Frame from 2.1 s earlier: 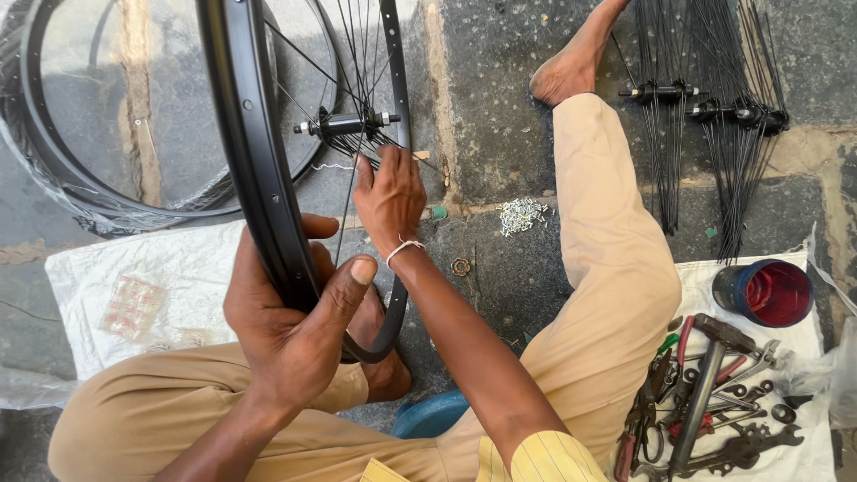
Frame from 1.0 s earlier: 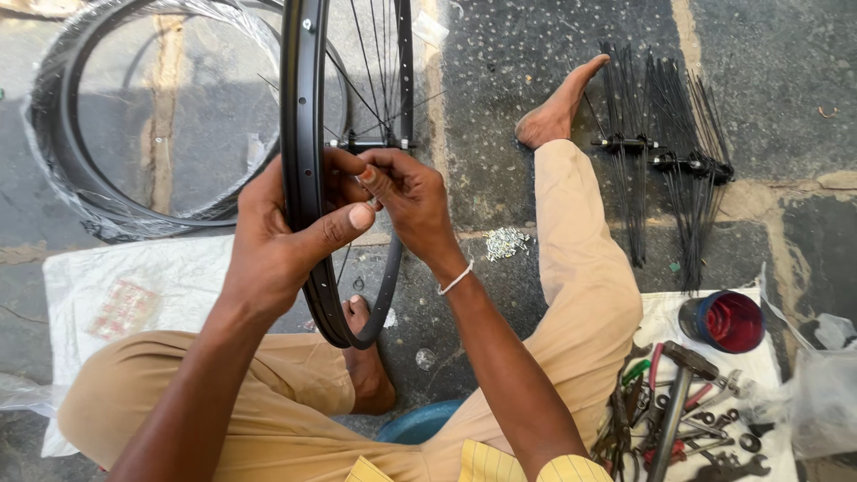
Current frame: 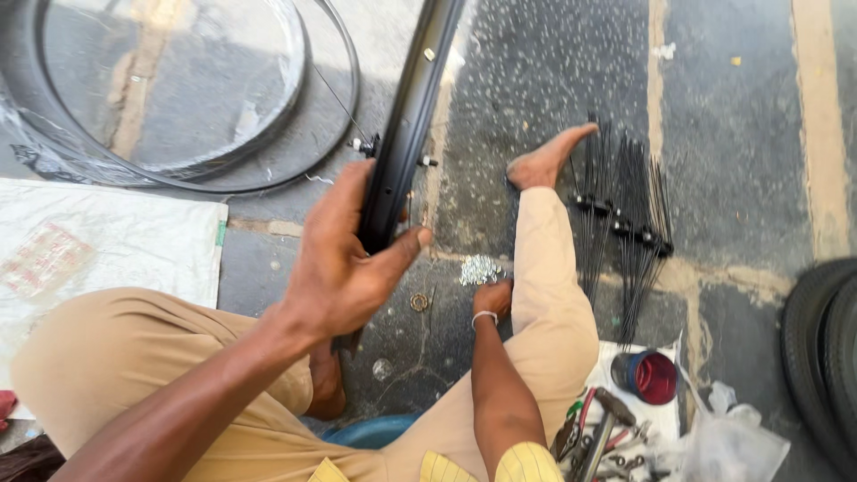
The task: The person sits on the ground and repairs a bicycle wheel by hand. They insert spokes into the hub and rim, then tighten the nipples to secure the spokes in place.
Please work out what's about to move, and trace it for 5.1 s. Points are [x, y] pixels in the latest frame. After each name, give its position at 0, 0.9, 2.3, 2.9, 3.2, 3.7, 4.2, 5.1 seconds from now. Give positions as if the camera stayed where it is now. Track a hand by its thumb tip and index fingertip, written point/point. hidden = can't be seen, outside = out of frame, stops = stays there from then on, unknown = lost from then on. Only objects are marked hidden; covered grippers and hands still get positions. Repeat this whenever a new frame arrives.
black bicycle wheel with hub and spokes: [395, 154] [393, 182] [401, 180] [402, 160] [420, 162] [415, 158] [372, 142] [383, 149]
left hand: [427, 233]/[400, 182] [476, 274]/[456, 205] [460, 263]/[425, 232] [337, 179]/[352, 135] [323, 170]/[338, 132] [316, 156]/[321, 125] [328, 269]/[286, 167] [403, 226]/[356, 200]
right hand: [494, 280]/[497, 281] [455, 228]/[450, 174] [454, 199]/[468, 210] [373, 187]/[336, 187] [355, 163]/[310, 166] [342, 168]/[313, 160] [440, 201]/[440, 202] [489, 276]/[501, 273]

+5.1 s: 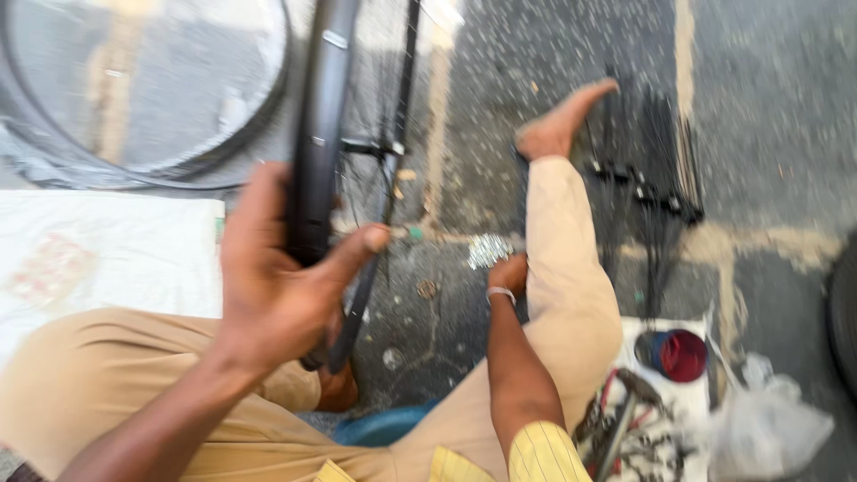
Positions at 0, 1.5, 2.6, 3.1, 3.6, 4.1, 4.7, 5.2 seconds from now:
black bicycle wheel with hub and spokes: [348, 147] [330, 179] [371, 125] [336, 111] [377, 122] [379, 121] [368, 121] [400, 141]
left hand: [378, 234]/[324, 207] [451, 244]/[421, 225] [347, 172]/[347, 150] [259, 153]/[268, 86] [246, 138]/[261, 84] [241, 151]/[256, 90] [315, 210]/[266, 115] [405, 252]/[369, 168]
right hand: [502, 254]/[514, 251] [409, 233]/[389, 186] [391, 175]/[372, 155] [308, 148]/[279, 158] [304, 129]/[302, 169] [294, 148]/[239, 165] [395, 150]/[405, 124] [392, 239]/[379, 214]

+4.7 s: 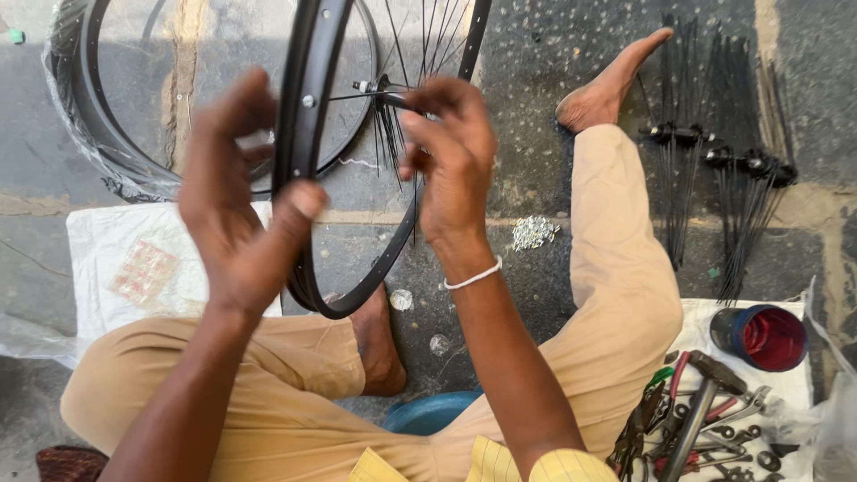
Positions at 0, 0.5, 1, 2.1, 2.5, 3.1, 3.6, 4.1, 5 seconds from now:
black bicycle wheel with hub and spokes: [375, 104] [408, 121] [389, 114] [385, 119] [383, 120] [383, 141] [366, 138] [375, 129] [355, 164]
left hand: [321, 195]/[269, 108] [416, 232]/[376, 150] [394, 246]/[349, 171] [405, 243]/[353, 172] [397, 234]/[352, 163] [405, 214]/[364, 190] [415, 205]/[364, 200] [453, 206]/[409, 195] [478, 232]/[421, 193]
right hand: [411, 132]/[420, 104] [414, 222]/[401, 198] [360, 178]/[361, 165] [417, 169]/[429, 164] [420, 175]/[418, 188] [460, 195]/[469, 181] [548, 236]/[557, 231] [538, 224]/[536, 228] [437, 188]/[415, 121]

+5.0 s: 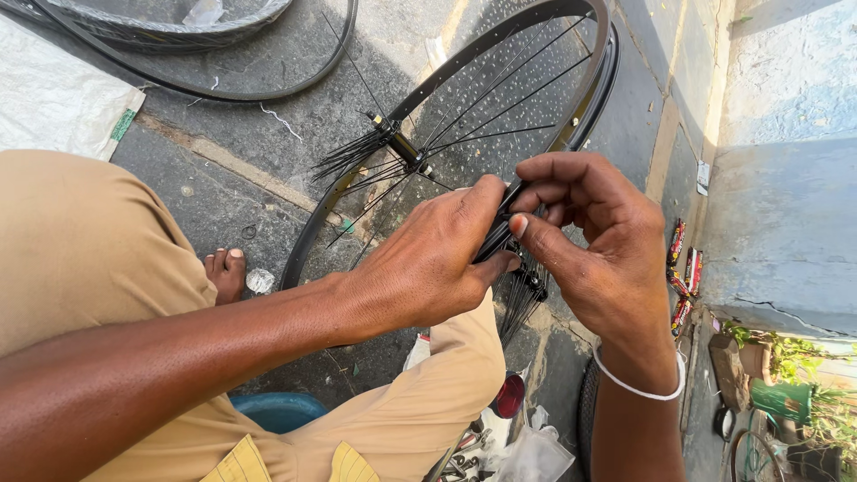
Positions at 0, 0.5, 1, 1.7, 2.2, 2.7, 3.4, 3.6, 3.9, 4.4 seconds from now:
black bicycle wheel with hub and spokes: [442, 163] [443, 159] [441, 156] [464, 157] [478, 176] [436, 153] [445, 173] [447, 165] [468, 154] [466, 157]
left hand: [513, 263]/[487, 216] [509, 260]/[489, 216] [510, 213]/[471, 218] [450, 123]/[460, 85] [450, 121]/[454, 85] [441, 101]/[428, 55] [451, 194]/[461, 162] [440, 222]/[440, 171] [474, 208]/[469, 148] [462, 237]/[452, 192]
right hand: [515, 222]/[528, 172] [509, 224]/[526, 184] [499, 202]/[489, 180] [454, 141]/[409, 120] [447, 165]/[433, 109] [453, 121]/[422, 99] [410, 278]/[417, 276] [410, 274]/[413, 276] [412, 274]/[416, 278] [444, 252]/[442, 252]

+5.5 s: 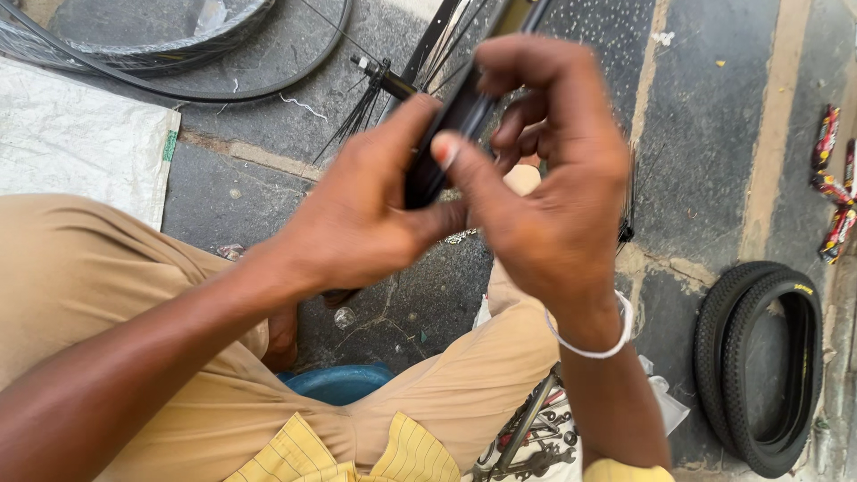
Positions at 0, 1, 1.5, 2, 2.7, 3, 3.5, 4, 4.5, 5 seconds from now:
black bicycle wheel with hub and spokes: [435, 100] [315, 81] [345, 101] [354, 96] [379, 147] [387, 154] [388, 149] [403, 152] [410, 148] [418, 155]
left hand: [468, 196]/[447, 152] [205, 129]/[246, 157] [187, 158]/[227, 188] [216, 159]/[234, 196] [239, 136]/[224, 160] [204, 124]/[214, 160] [192, 120]/[206, 149] [267, 167]/[244, 133] [210, 175]/[252, 144] [310, 189]/[315, 111]
right hand: [480, 146]/[512, 98] [411, 122]/[414, 114] [430, 108]/[436, 94] [448, 91]/[452, 83] [301, 163]/[296, 158] [297, 162]/[295, 152] [298, 161]/[291, 152] [298, 160]/[290, 154] [316, 158]/[303, 152] [353, 147]/[336, 136]

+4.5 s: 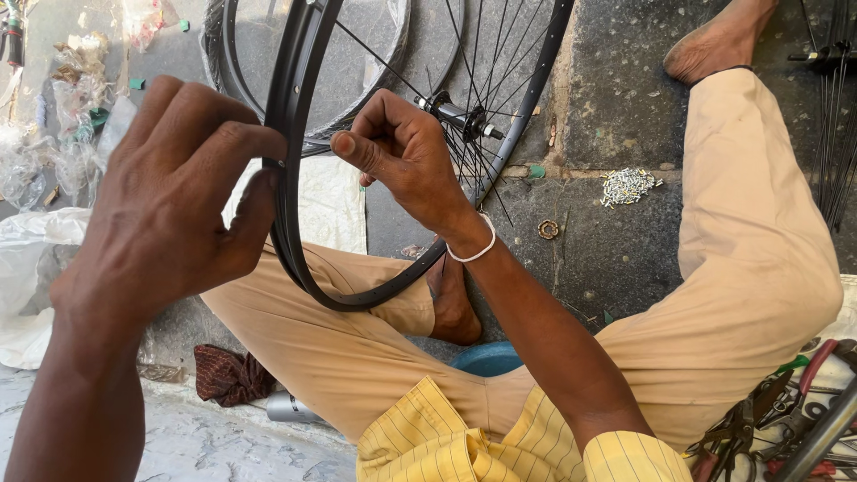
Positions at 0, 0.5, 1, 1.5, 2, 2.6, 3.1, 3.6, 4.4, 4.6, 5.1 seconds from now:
black bicycle wheel with hub and spokes: [428, 110] [434, 114] [420, 101] [425, 109] [429, 111] [432, 115] [436, 115] [430, 117] [425, 113] [450, 109] [452, 73]
left hand: [264, 179]/[269, 150] [314, 169]/[317, 112] [334, 155]/[349, 128] [337, 168]/[351, 102] [328, 171]/[322, 113] [334, 172]/[331, 103] [324, 181]/[331, 136] [331, 194]/[327, 140] [347, 303]/[313, 196] [423, 269]/[389, 218] [448, 198]/[385, 133]
right hand: [343, 147]/[359, 148] [381, 129]/[380, 125] [398, 133]/[396, 124] [387, 138]/[386, 127] [385, 136]/[383, 121] [386, 138]/[385, 124] [391, 146]/[389, 178] [387, 159]/[393, 189] [534, 145]/[529, 138] [428, 192]/[437, 172] [417, 146]/[435, 127]

